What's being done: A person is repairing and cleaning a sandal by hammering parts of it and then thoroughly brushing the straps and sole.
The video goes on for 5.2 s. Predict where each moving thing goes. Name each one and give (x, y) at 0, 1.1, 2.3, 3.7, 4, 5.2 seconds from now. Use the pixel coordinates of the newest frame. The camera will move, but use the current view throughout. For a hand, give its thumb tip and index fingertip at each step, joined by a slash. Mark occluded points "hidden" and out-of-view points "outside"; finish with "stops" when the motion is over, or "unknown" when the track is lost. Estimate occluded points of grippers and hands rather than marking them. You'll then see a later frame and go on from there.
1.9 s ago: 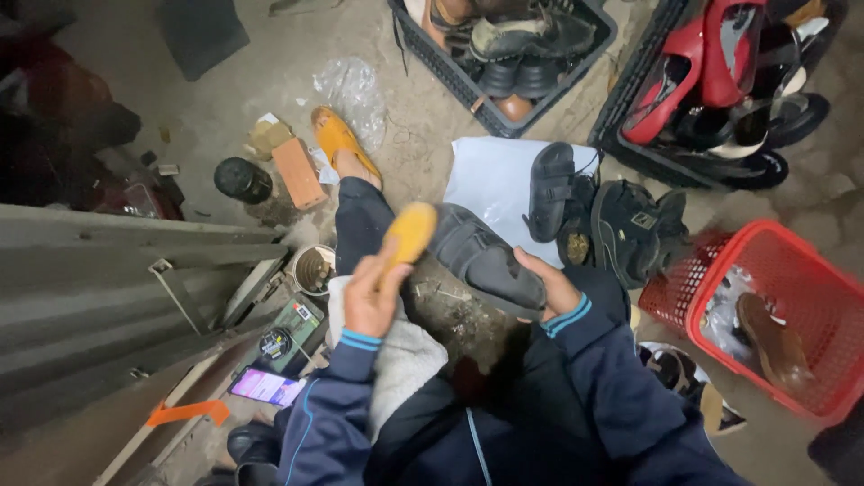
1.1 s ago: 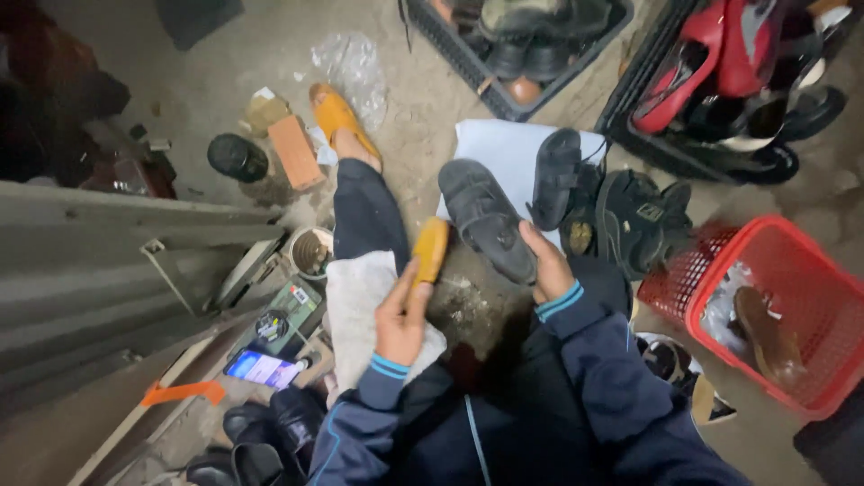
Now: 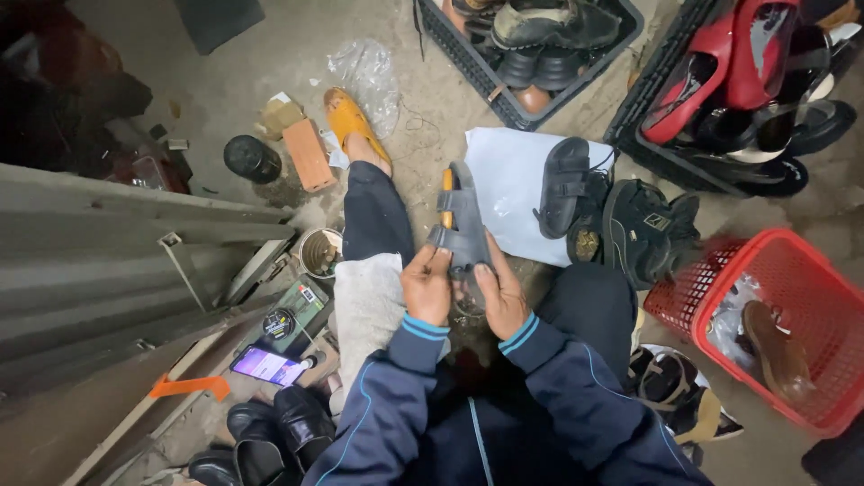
black strap sandal: (464, 223) (454, 218) (469, 247) (475, 202) (502, 186) (468, 216)
yellow wooden shoe brush: (447, 209) (451, 248) (457, 246) (481, 264) (432, 294) (459, 248)
left hand: (446, 249)/(455, 260) (450, 274)/(460, 285) (448, 286)/(451, 276) (463, 310)/(466, 284) (422, 341)/(412, 312) (450, 295)/(445, 266)
right hand: (477, 263)/(482, 230) (482, 225)/(481, 218) (492, 225)/(489, 227) (498, 219)/(496, 199) (525, 209)/(507, 185) (503, 213)/(503, 217)

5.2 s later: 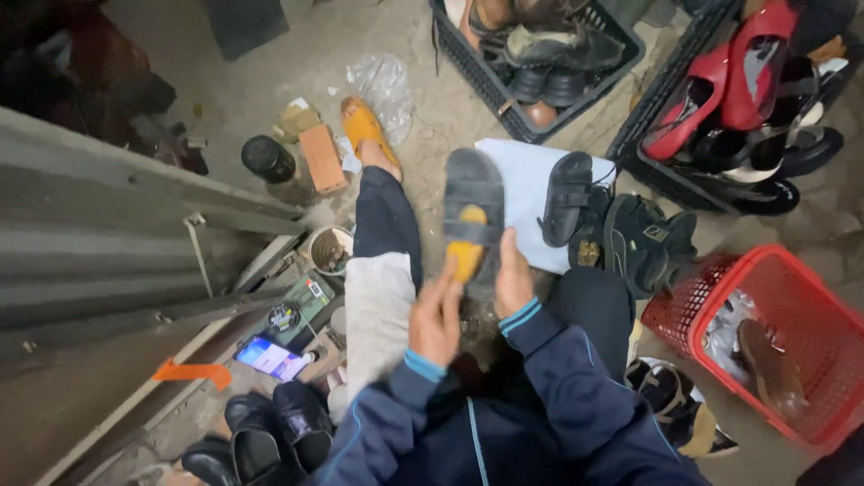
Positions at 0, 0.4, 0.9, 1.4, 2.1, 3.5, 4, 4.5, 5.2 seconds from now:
black strap sandal: (475, 216) (479, 209) (483, 231) (484, 238) (470, 275) (488, 274) (490, 266) (516, 263) (511, 227)
yellow wooden shoe brush: (467, 243) (459, 239) (445, 259) (457, 261) (450, 245) (451, 259) (428, 245) (415, 276) (492, 305)
left hand: (456, 287)/(453, 259) (451, 275)/(448, 249) (442, 301)/(436, 272) (448, 304)/(444, 279) (430, 286)/(432, 260) (435, 297)/(436, 279) (416, 282)/(416, 258) (395, 305)/(405, 289) (470, 346)/(475, 319)
right hand: (509, 212)/(508, 219) (470, 218)/(491, 204) (490, 222)/(474, 225) (489, 250)/(474, 246) (474, 279)/(481, 235) (504, 292)/(505, 268) (515, 294)/(518, 266) (543, 278)/(540, 248) (532, 268)/(531, 237)

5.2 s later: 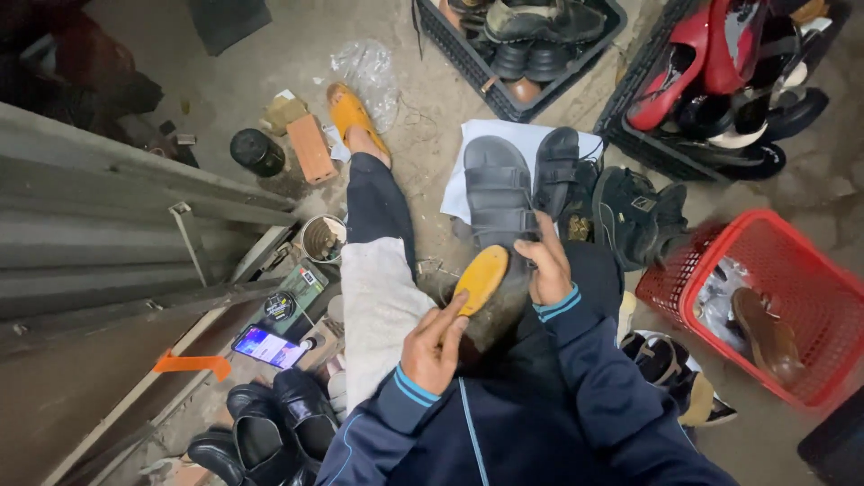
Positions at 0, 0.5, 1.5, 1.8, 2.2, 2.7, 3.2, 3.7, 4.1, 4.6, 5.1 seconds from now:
black strap sandal: (498, 203) (499, 197) (487, 226) (496, 216) (483, 215) (491, 206) (492, 204) (456, 253) (443, 262) (461, 237) (480, 258)
yellow wooden shoe brush: (481, 279) (485, 266) (474, 216) (478, 219) (465, 242) (478, 260) (436, 267) (428, 235) (401, 217) (468, 262) (452, 253)
left hand: (461, 321)/(465, 294) (468, 310)/(471, 280) (470, 269)/(461, 249) (473, 262)/(465, 241) (460, 287)/(452, 258) (472, 298)/(467, 279) (424, 312)/(421, 284) (421, 276)/(419, 254) (397, 261)/(393, 238) (452, 316)/(452, 285) (445, 301)/(446, 282)
right hand: (520, 242)/(518, 211) (540, 207)/(503, 207) (515, 235)/(512, 232) (522, 235)/(520, 227) (510, 218)/(505, 219) (522, 195)/(534, 194) (504, 210)/(509, 198) (468, 254)/(473, 235) (457, 268)/(458, 247) (467, 254)/(484, 219) (479, 262)/(482, 248)

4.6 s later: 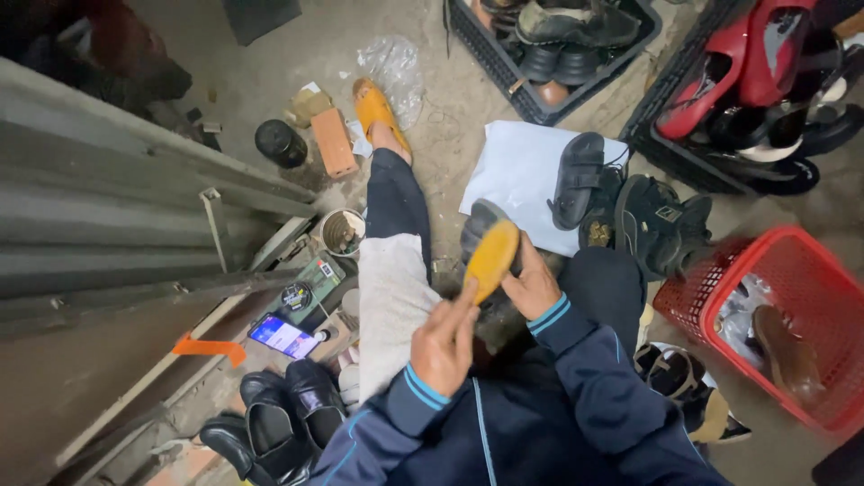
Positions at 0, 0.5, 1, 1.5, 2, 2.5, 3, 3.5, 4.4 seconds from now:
black strap sandal: (482, 236) (500, 259) (495, 255) (507, 257) (530, 259) (541, 251) (543, 264) (492, 300) (480, 279)
yellow wooden shoe brush: (490, 262) (473, 252) (448, 246) (442, 250) (460, 247) (440, 254) (418, 289) (329, 366) (403, 350)
left hand: (471, 315)/(472, 284) (464, 299)/(466, 281) (437, 288)/(437, 263) (432, 287)/(431, 264) (444, 288)/(445, 268) (432, 298)/(430, 274) (403, 338)/(397, 305) (351, 406)/(316, 380) (400, 381)/(384, 345)
right hand: (488, 254)/(506, 220) (498, 263)/(502, 249) (516, 266)/(523, 251) (541, 260)/(548, 250) (558, 259)/(573, 245) (579, 261)/(594, 243) (599, 271)/(612, 241) (572, 261)/(542, 249) (538, 257)/(504, 222)

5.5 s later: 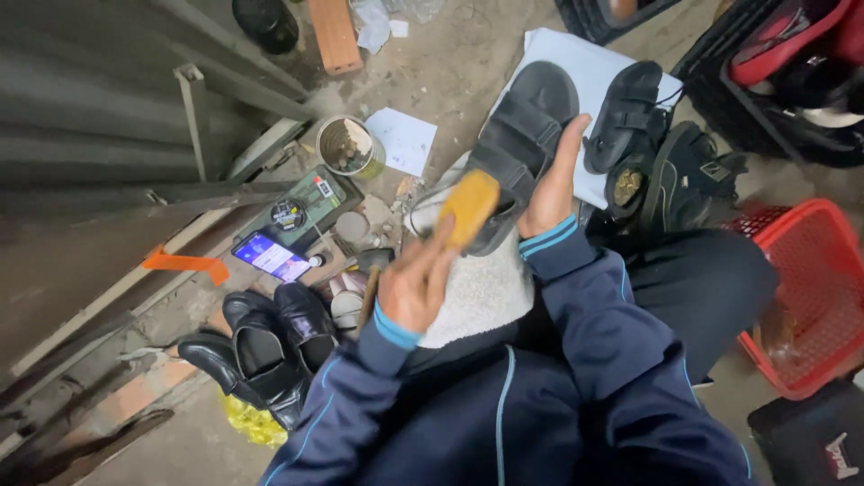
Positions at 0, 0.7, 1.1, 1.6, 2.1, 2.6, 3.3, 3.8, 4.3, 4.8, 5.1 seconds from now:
black strap sandal: (513, 151) (495, 153) (499, 166) (499, 175) (473, 169) (504, 166) (494, 193) (499, 212) (512, 206) (546, 309) (554, 306)
yellow wooden shoe brush: (466, 211) (453, 204) (461, 194) (465, 206) (461, 253) (447, 255) (456, 259) (476, 201) (401, 289) (464, 245) (473, 233)
left hand: (447, 256)/(449, 226) (439, 239)/(440, 207) (446, 236)/(440, 197) (456, 257)/(441, 215) (440, 296)/(436, 258) (427, 298)/(419, 263) (435, 301)/(429, 266) (457, 261)/(448, 227) (373, 337)/(369, 302) (437, 264)/(443, 235) (450, 252)/(447, 221)
right hand: (589, 119)/(539, 91) (566, 111)/(528, 90) (562, 134)/(525, 95) (554, 168)/(526, 121) (521, 165)/(514, 141) (562, 165)/(536, 122) (561, 174)/(529, 128) (542, 184)/(508, 142) (592, 155)/(541, 127) (532, 225)/(496, 226) (551, 217)/(515, 213)

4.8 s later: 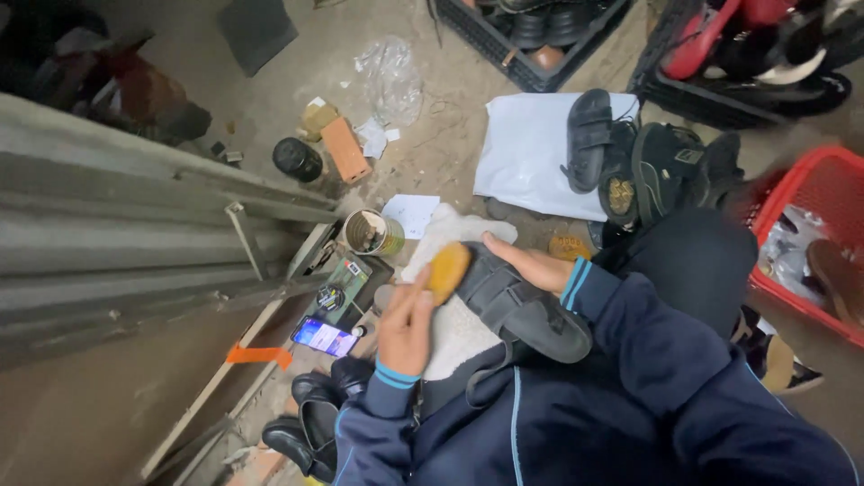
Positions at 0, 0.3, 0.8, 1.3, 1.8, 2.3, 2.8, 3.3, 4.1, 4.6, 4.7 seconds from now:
black strap sandal: (513, 304) (525, 301) (534, 293) (536, 285) (540, 285) (519, 279) (510, 195) (490, 193) (490, 218) (458, 243) (480, 246)
yellow wooden shoe brush: (445, 273) (460, 264) (474, 253) (450, 241) (447, 229) (440, 250) (418, 241) (461, 234) (419, 257) (494, 271) (433, 245)
left hand: (426, 293)/(426, 269) (445, 285)/(435, 259) (466, 278)/(457, 248) (440, 268)/(433, 237) (442, 252)/(431, 226) (441, 268)/(428, 252) (421, 261)/(405, 234) (469, 257)/(441, 226) (418, 282)/(402, 243) (495, 302)/(481, 265) (436, 264)/(421, 242)
right hand: (457, 233)/(464, 249) (478, 224)/(480, 236) (503, 200)/(490, 236) (532, 194)/(512, 231) (526, 188)/(509, 228) (500, 191)/(495, 213) (527, 197)/(519, 148) (533, 153)/(488, 148) (529, 216)/(528, 189) (517, 258)/(504, 229) (524, 259)/(511, 235)

